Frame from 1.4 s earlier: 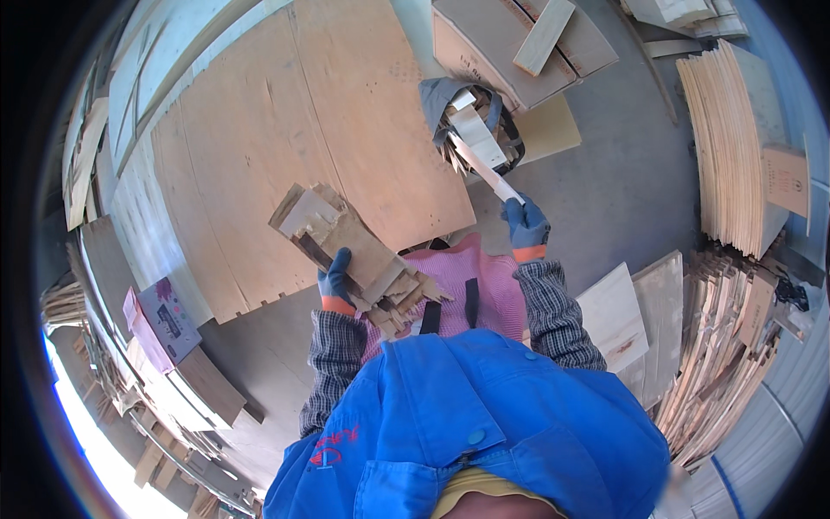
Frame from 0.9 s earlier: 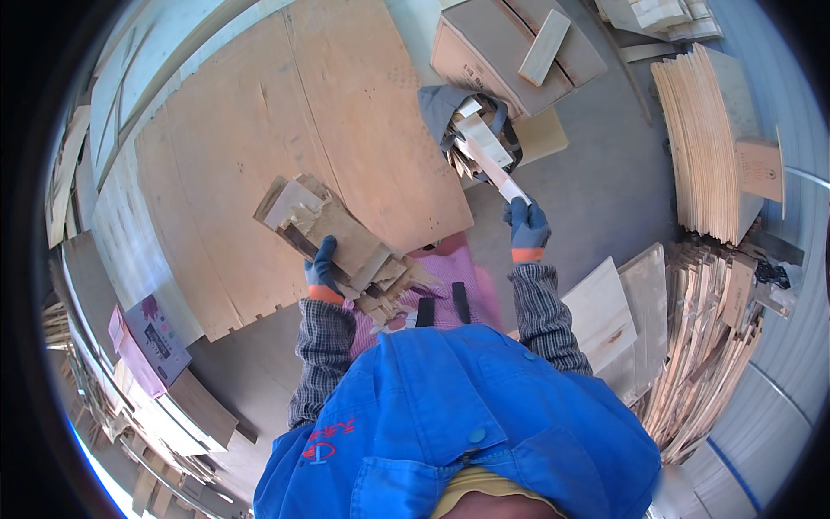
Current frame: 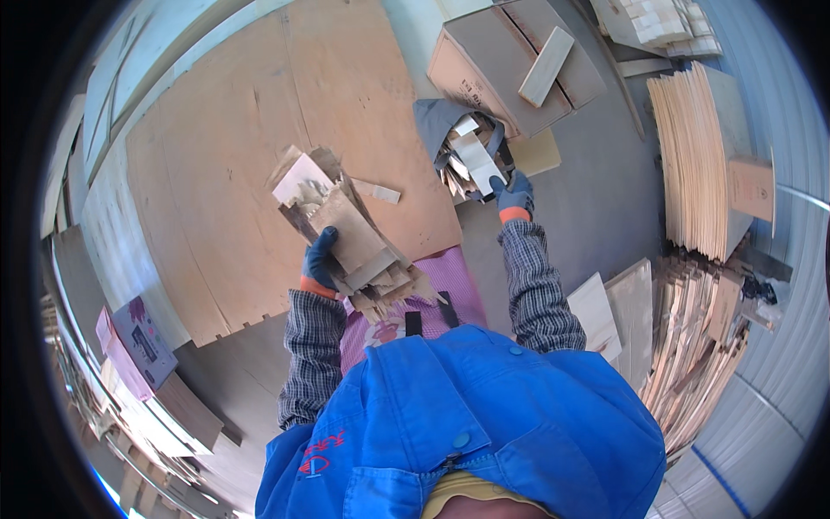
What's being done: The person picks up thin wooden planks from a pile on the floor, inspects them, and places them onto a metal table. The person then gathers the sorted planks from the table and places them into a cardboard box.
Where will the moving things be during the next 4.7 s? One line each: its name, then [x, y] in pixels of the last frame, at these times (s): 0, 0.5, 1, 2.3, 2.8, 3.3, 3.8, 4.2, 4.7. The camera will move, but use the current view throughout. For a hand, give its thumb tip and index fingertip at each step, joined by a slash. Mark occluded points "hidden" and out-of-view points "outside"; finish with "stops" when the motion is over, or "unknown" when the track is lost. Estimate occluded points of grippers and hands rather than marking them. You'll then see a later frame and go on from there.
bundle of thin wooden planks: [348, 234] [421, 213] [437, 197] [436, 203] [410, 203] [393, 223] [390, 236] [394, 230] [401, 206]
wide pale wooden plank: [477, 162] [512, 157] [482, 156] [460, 141] [419, 158] [417, 167] [405, 179] hidden hidden
gray bag of wood scraps: [460, 147] [460, 147] [460, 147] [449, 148] [414, 172] [406, 170] [399, 175] [409, 162] [420, 147]
left hand: [333, 233]/[339, 221] [400, 208]/[412, 194] [416, 183]/[426, 177] [420, 194]/[435, 186] [367, 196]/[402, 173] [361, 226]/[381, 205] [358, 243]/[378, 221] [365, 233]/[383, 211] [384, 211]/[397, 196]
right hand: [489, 180]/[504, 173] [525, 172]/[525, 165] [502, 170]/[504, 165] [459, 154]/[462, 139] [434, 161]/[431, 151] [428, 165]/[419, 157] [416, 178]/[404, 172] [386, 193]/[384, 180] [407, 190]/[405, 153]

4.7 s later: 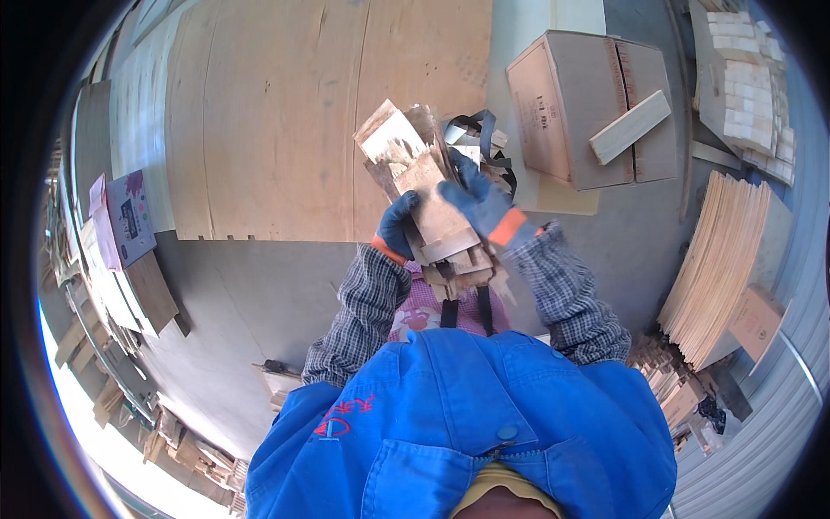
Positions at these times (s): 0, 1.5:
bundle of thin wooden planks: [428, 201] [492, 223]
gray bag of wood scraps: [472, 153] [423, 182]
left hand: [409, 199]/[428, 186] [415, 221]/[429, 206]
right hand: [440, 192]/[454, 151] [497, 240]/[502, 180]

